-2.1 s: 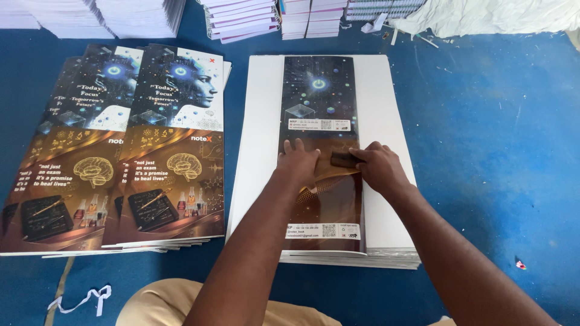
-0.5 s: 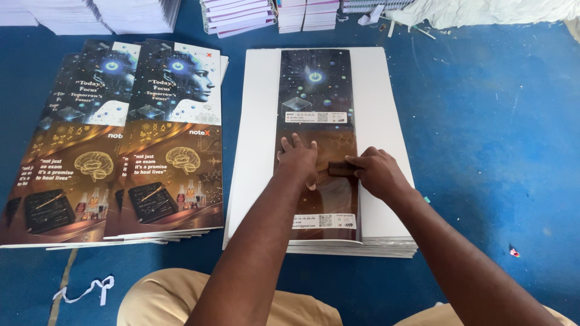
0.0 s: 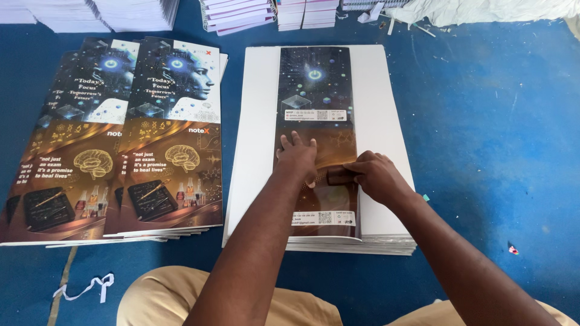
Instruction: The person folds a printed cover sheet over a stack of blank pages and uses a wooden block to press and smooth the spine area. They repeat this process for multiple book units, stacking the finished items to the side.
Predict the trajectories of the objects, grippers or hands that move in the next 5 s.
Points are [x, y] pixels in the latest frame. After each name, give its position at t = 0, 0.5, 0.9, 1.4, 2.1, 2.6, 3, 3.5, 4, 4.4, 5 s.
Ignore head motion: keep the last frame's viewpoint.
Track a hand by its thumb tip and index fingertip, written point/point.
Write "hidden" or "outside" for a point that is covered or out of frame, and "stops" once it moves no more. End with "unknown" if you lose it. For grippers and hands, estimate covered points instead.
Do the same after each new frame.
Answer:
brown wooden block: [344, 177] [344, 183] [344, 192] [346, 203] [349, 218] [352, 226] [354, 230] [355, 231] [353, 229] [350, 192] [413, 160]
right hand: [356, 174]/[346, 166] [356, 181]/[345, 171] [358, 191]/[345, 180] [358, 201]/[345, 191] [359, 213]/[347, 207] [362, 220]/[349, 215] [363, 222]/[349, 219] [365, 223]/[351, 220] [361, 217]/[340, 209] [355, 199]/[351, 194] [422, 159]/[422, 146]

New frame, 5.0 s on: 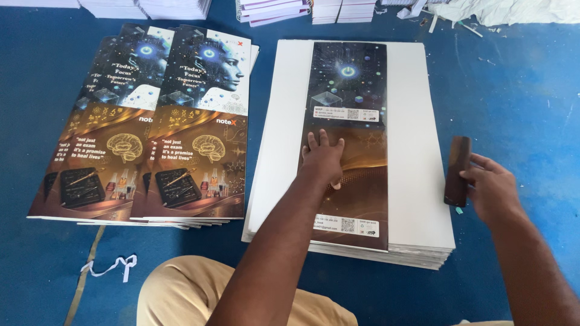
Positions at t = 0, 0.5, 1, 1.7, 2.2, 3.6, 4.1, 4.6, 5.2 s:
printed cover sheet with white inside: [348, 139] [348, 139] [349, 138] [351, 137] [349, 137] [333, 129] [326, 123] [309, 118] [281, 122]
left hand: [335, 186]/[342, 137] [334, 186]/[341, 137] [336, 185]/[343, 136] [352, 180]/[342, 136] [354, 153]/[329, 129] [376, 169]/[353, 126] [353, 152]/[338, 119] [321, 144]/[310, 113] [271, 132]/[267, 100]
right hand: [466, 170]/[466, 155] [459, 181]/[464, 167] [453, 168]/[460, 153] [388, 172]/[400, 153] [395, 165]/[401, 155] [399, 142]/[382, 141] [377, 162]/[376, 157] stops

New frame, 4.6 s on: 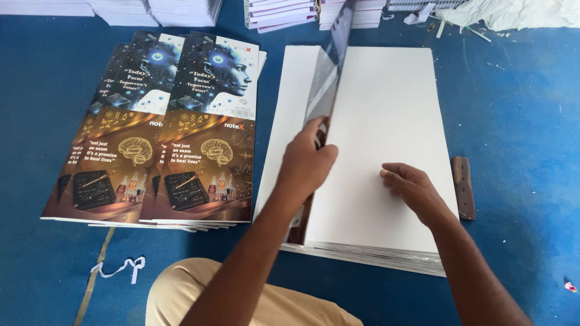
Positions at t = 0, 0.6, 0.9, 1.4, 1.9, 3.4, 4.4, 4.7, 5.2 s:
printed cover sheet with white inside: [319, 127] [291, 130] [276, 130] [240, 122] [187, 121] [131, 123] [137, 122] stops
left hand: [331, 152]/[320, 121] [282, 140]/[279, 109] [249, 140]/[253, 93] [208, 140]/[203, 94] [154, 133]/[141, 92] [138, 158]/[96, 135] [135, 152]/[101, 130] [185, 130]/[178, 133] [261, 153]/[258, 156]

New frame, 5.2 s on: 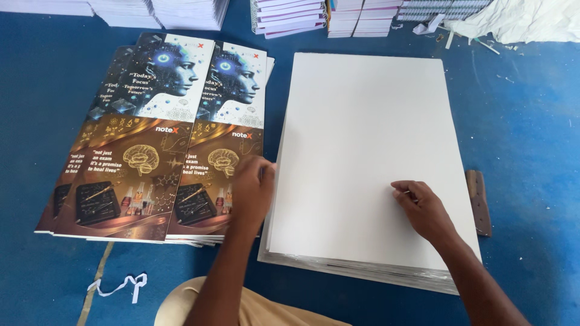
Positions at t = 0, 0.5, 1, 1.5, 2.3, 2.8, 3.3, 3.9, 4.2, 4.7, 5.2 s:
printed cover sheet with white inside: [367, 153] [367, 153] [367, 153] [367, 153] [367, 153] [373, 155] [371, 154] [369, 154] [375, 155] [393, 159] [405, 160]
left hand: [274, 167]/[270, 170] [295, 194]/[294, 180] [297, 198]/[293, 181] [297, 197]/[294, 181] [298, 198]/[295, 182] [298, 197]/[294, 179] [287, 184]/[271, 167] [279, 182]/[273, 167] [284, 182]/[278, 166] [300, 181]/[292, 164] [309, 183]/[301, 165]
right hand: [397, 193]/[395, 188] [401, 194]/[394, 190] [408, 197]/[411, 187] [431, 193]/[440, 181] [430, 197]/[464, 192] [456, 186]/[476, 186] [462, 182]/[469, 177] [468, 183]/[466, 178] [478, 182]/[476, 180] [505, 174]/[503, 173] [518, 169]/[515, 167]

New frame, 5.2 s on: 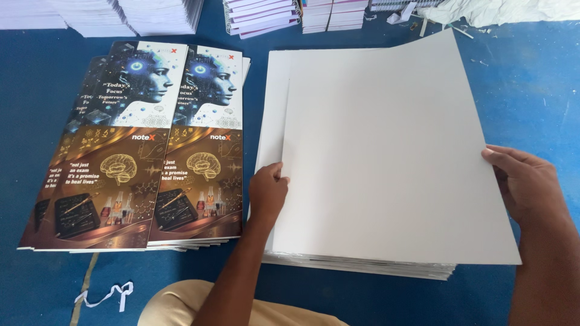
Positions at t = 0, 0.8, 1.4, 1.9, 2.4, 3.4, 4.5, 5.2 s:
printed cover sheet with white inside: [382, 149] [404, 148] [411, 148] [413, 148] [406, 150] [408, 150] [386, 138] [379, 136]
left hand: [287, 178]/[279, 161] [309, 179]/[302, 163] [318, 180]/[312, 165] [327, 180]/[322, 166] [327, 181]/[325, 177] [332, 177]/[337, 176] [337, 136]/[341, 158] [343, 145]/[335, 156]
right hand: [489, 152]/[487, 150] [512, 134]/[498, 138] [505, 133]/[498, 137] [492, 130]/[489, 135] [455, 133]/[457, 125] [415, 150]/[409, 137] [363, 163]/[356, 151] [379, 148]/[371, 136]

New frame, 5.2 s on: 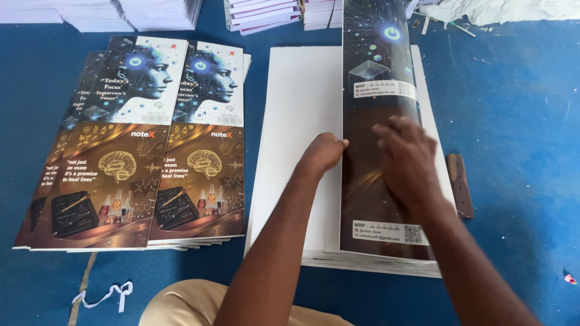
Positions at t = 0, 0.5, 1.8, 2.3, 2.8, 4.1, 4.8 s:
printed cover sheet with white inside: [382, 131] [381, 131] [376, 140] stops
left hand: [347, 140]/[338, 151] [343, 143]/[333, 149] [334, 154]/[329, 153] [328, 153]/[328, 152] [330, 154]/[328, 152] [349, 148]/[347, 144] [375, 184]/[365, 131]
right hand: [385, 142]/[377, 130] [391, 124]/[408, 94] [374, 135]/[393, 105] [372, 136]/[392, 107] [373, 137]/[392, 108] [370, 137]/[388, 108] [371, 139]/[386, 113]

